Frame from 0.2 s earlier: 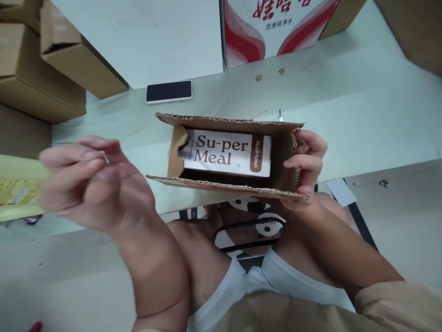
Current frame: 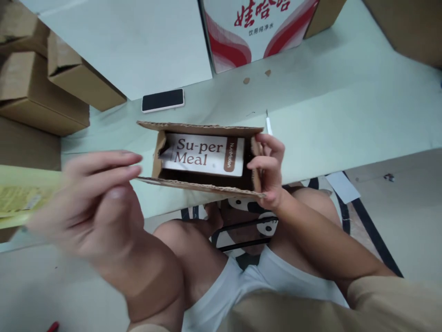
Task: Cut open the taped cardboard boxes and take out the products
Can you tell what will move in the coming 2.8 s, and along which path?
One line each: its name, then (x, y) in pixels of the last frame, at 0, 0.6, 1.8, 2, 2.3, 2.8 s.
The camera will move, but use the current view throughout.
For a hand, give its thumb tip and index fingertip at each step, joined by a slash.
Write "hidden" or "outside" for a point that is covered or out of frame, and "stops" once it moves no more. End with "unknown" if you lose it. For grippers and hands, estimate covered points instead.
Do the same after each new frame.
brown cardboard box with torn flaps: (204, 159) (193, 160) (203, 154) (191, 131) (176, 116) (139, 104)
white Super Meal carton: (204, 155) (214, 161) hidden hidden hidden (184, 202)
left hand: (180, 172)/(181, 158) (211, 183)/(219, 142) unknown
right hand: (237, 201)/(239, 166) (241, 208)/(257, 177) (233, 189)/(245, 164) (230, 171)/(245, 142) (202, 159)/(209, 121) (255, 149)/(224, 169)

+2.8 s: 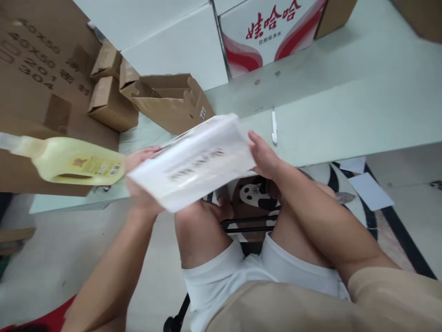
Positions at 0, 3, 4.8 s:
brown cardboard box with torn flaps: (173, 103) (173, 103) (213, 70)
white Super Meal carton: (193, 162) (319, 22) hidden
left hand: (194, 184)/(172, 152) (246, 153)/(244, 157) (241, 150)/(249, 147)
right hand: (247, 128)/(226, 148) (310, 51)/(328, 16) (268, 77)/(271, 69)

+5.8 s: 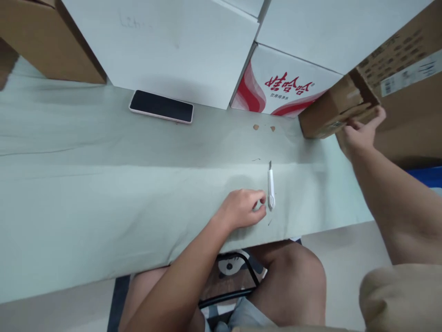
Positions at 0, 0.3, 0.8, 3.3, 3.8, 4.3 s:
brown cardboard box with torn flaps: (314, 119) (323, 120) stops
white utility knife: (271, 186) (271, 186) (243, 173) hidden (366, 293) hidden
brown cardboard box with clear tape: (59, 44) (59, 44) (59, 44) (257, 188) (258, 198) (254, 197)
left hand: (261, 208)/(263, 207) (262, 210)/(254, 215) (246, 221)/(239, 226) (240, 237)/(231, 196) (255, 242)/(240, 203) (256, 242)/(241, 202)

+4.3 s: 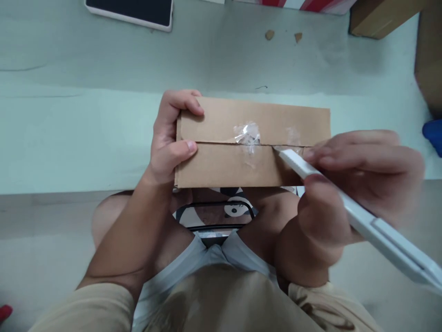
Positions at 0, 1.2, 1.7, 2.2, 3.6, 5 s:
white utility knife: hidden (390, 213) hidden hidden hidden outside
brown cardboard box with clear tape: (252, 143) (232, 149) (245, 149) (250, 143) (254, 141) (225, 139)
left hand: (201, 154)/(198, 116) (198, 153)/(189, 115) (190, 154)/(192, 117) (194, 158)/(193, 115) (196, 154)/(192, 114) (203, 147)/(193, 113)

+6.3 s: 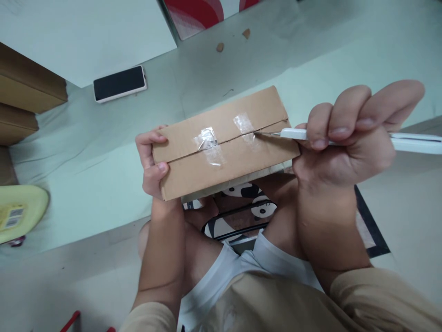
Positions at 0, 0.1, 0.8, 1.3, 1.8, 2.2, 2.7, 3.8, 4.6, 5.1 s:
white utility knife: (359, 139) (358, 139) (339, 106) hidden hidden hidden hidden hidden hidden hidden
brown cardboard box with clear tape: (224, 145) (226, 144) (222, 149) (226, 150) (224, 161) (231, 163) (238, 164) (223, 162) (171, 153) (110, 155)
white and teal lint remover box: hidden hidden hidden hidden (210, 177) (203, 184) (204, 193) (200, 175) hidden hidden
left hand: (170, 170)/(162, 149) (170, 169)/(160, 148) (155, 166)/(147, 142) (133, 153)/(140, 151) unknown
right hand: (340, 116)/(356, 132) (338, 117)/(352, 127) (323, 90)/(326, 95) (280, 112)/(279, 104) (320, 174)/(258, 162) (340, 156)/(299, 178) (297, 170)/(313, 181) (212, 215)/(216, 161) unknown

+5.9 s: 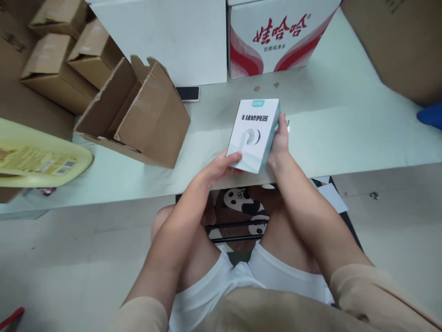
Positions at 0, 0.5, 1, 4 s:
white and teal lint remover box: (253, 135) (237, 81) (257, 96) (283, 48)
left hand: (241, 149)/(246, 144) (232, 133)/(218, 92) (227, 141)/(227, 124) (244, 155)/(246, 160)
right hand: (276, 110)/(256, 111) (236, 132)/(247, 104) (280, 125)/(266, 125) unknown

